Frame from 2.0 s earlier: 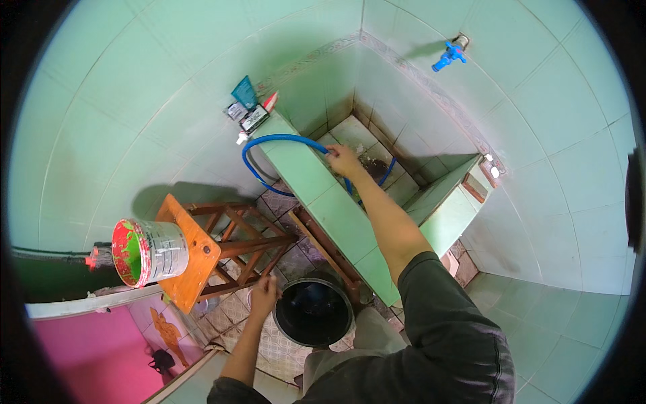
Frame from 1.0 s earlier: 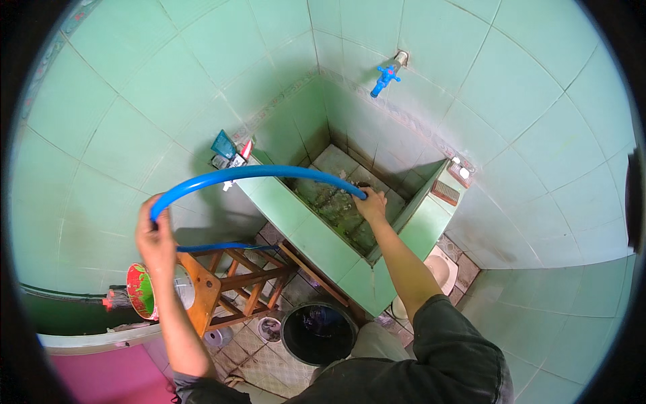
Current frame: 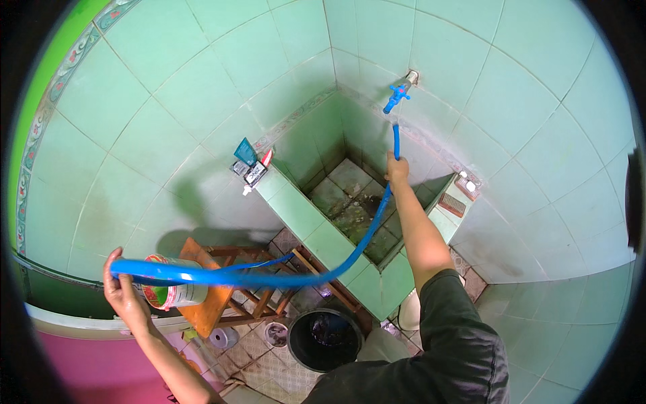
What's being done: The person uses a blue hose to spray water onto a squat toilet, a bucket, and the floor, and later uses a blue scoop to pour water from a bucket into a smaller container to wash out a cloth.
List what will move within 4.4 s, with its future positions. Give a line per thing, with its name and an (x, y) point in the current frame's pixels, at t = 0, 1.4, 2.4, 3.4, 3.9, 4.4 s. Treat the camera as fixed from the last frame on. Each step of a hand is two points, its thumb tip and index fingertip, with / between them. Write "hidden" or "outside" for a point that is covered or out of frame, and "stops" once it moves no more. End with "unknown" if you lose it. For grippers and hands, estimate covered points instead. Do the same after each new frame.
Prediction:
blue water hose: (167, 272) (237, 267) (238, 241) (240, 267) (238, 270) (246, 298)
blue tap handle: (401, 92) (401, 92) (411, 82) hidden hidden (400, 90)
left hand: (120, 264)/(117, 251) (207, 252)/(206, 240) (214, 238)/(210, 222) (219, 264)/(211, 247) (221, 273)/(216, 254) (234, 301)/(228, 286)
right hand: (389, 155)/(386, 165) (379, 132)/(367, 145) (404, 88)/(421, 74) (401, 82)/(407, 83) (405, 80)/(409, 85) (343, 316)/(345, 287)

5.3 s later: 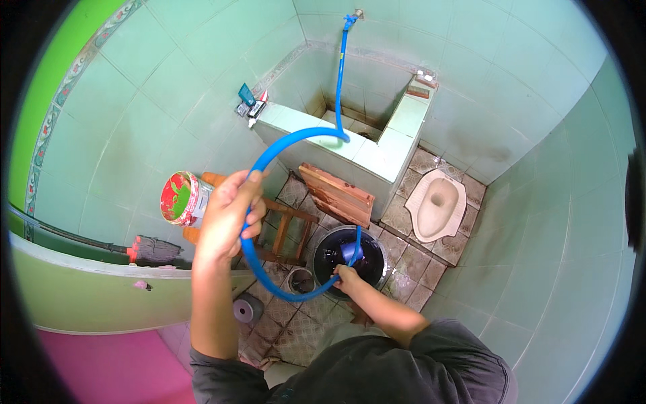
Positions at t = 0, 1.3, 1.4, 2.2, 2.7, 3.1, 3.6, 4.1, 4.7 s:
blue water hose: (264, 162) (289, 212) (288, 210) (289, 210) (300, 210) (315, 194) (304, 187) (311, 176) (323, 160)
blue tap handle: (350, 18) (350, 18) (350, 18) (350, 18) (350, 18) (350, 18) (350, 18) (344, 17) (337, 17)
left hand: (263, 169)/(275, 170) (273, 249)/(280, 253) (274, 248)/(279, 252) (287, 253)/(288, 255) (310, 260)/(314, 261) (330, 237)/(332, 236) (329, 66)/(324, 67) (364, 18)/(343, 14) (351, 15)/(334, 19)
right hand: (341, 266)/(341, 267) (422, 249)/(409, 265) (421, 249)/(410, 263) (436, 244)/(429, 257) (450, 229)/(443, 241) (444, 222)/(440, 234) (441, 214)/(440, 224) (441, 218)/(439, 226) (447, 204)/(444, 213)

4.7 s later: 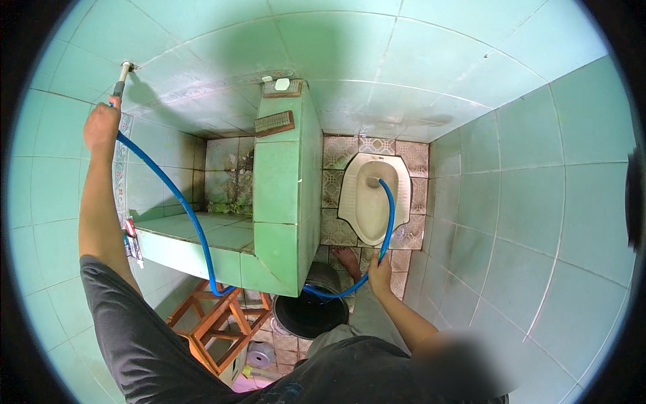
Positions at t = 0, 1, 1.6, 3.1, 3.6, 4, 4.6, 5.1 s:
blue water hose: (216, 292) (213, 293) (214, 292) (213, 307) (213, 312) (211, 334) (210, 354) (214, 348)
left hand: (114, 95)/(105, 115) (346, 266)/(342, 251) (343, 284)/(341, 286) (351, 278)/(349, 278) (354, 283)/(352, 280) (373, 275)/(371, 273) stops
right hand: (376, 251)/(376, 258) (374, 244)/(368, 251) (407, 162)/(397, 169) (478, 133)/(463, 145) (499, 165)/(487, 170) (563, 145)/(546, 155) (601, 139)/(585, 152) (584, 139)/(568, 151)

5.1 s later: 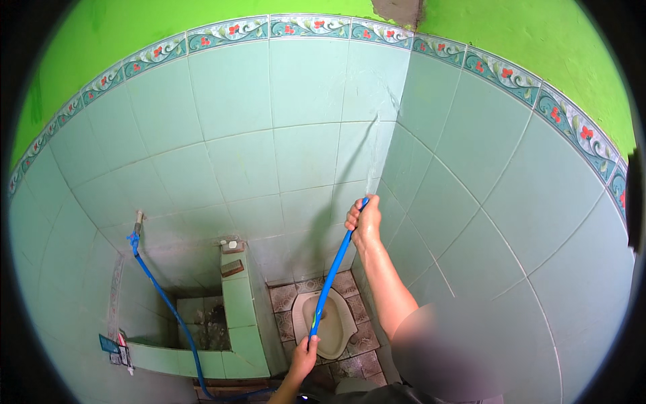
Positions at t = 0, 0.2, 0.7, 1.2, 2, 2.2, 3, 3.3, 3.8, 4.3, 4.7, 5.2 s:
blue water hose: (207, 394) (208, 397) (210, 392) (212, 392) outside outside outside stops
left hand: (314, 338)/(317, 342) (315, 350)/(318, 354) (315, 368)/(316, 372) (308, 399)/(309, 403) outside outside outside outside outside outside stops
right hand: (370, 194)/(360, 207) (353, 210)/(346, 222) (360, 251)/(350, 261) (333, 303)/(331, 309) (376, 341)/(368, 349) (385, 353)/(378, 360) (377, 375)/(375, 380) (374, 368)/(372, 374) (367, 357)/(363, 364) (357, 352)/(351, 362) (355, 351)/(350, 360) (349, 354)/(346, 363)

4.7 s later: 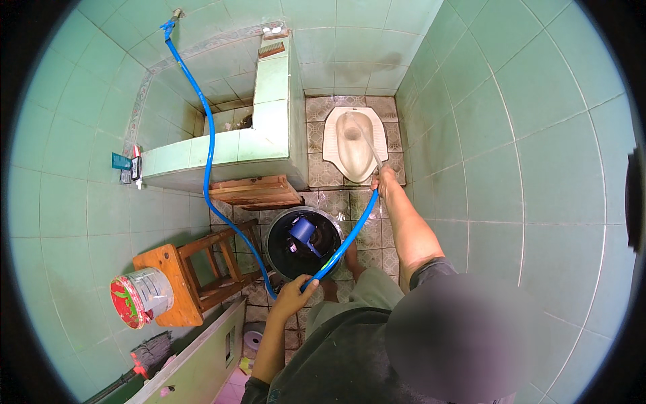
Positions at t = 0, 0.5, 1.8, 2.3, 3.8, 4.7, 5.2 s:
left hand: (317, 282)/(312, 280) (316, 282)/(311, 280) (323, 284)/(317, 281) (322, 284)/(316, 281) (313, 264)/(309, 266) (292, 263)/(293, 266) (280, 276)/(280, 278)
right hand: (385, 162)/(377, 172) (378, 165)/(373, 173) (399, 208)/(396, 211) (406, 205)/(399, 209) (394, 146)/(382, 153) (387, 170)/(379, 169) (391, 206)/(386, 205)

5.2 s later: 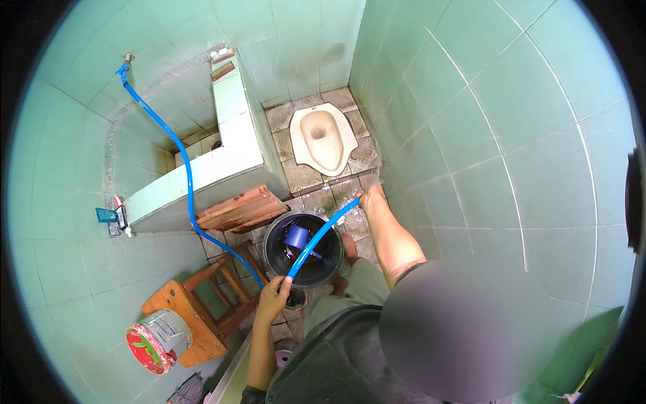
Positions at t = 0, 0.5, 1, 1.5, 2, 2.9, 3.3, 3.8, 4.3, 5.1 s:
blue water hose: (216, 242) (212, 243) (217, 221) (225, 205) (219, 222) (223, 198) (219, 200) (219, 197) (218, 208) (215, 206)
left hand: (288, 278)/(289, 281) (290, 273)/(293, 274) (311, 215)/(311, 223) (319, 187)/(319, 198) (324, 201)/(323, 210) (309, 188)/(310, 199) (293, 189)/(298, 200) (290, 188)/(295, 201) (299, 202)/(300, 214) (297, 207)/(298, 219)
right hand: (375, 185)/(370, 186) (340, 133)/(334, 138) (329, 112)/(326, 118) (314, 120)/(315, 125) (327, 156)/(328, 156) (344, 110)/(341, 112) (336, 108)/(332, 109) (346, 136)/(343, 136) (351, 156)/(348, 155) (339, 150)/(336, 149)

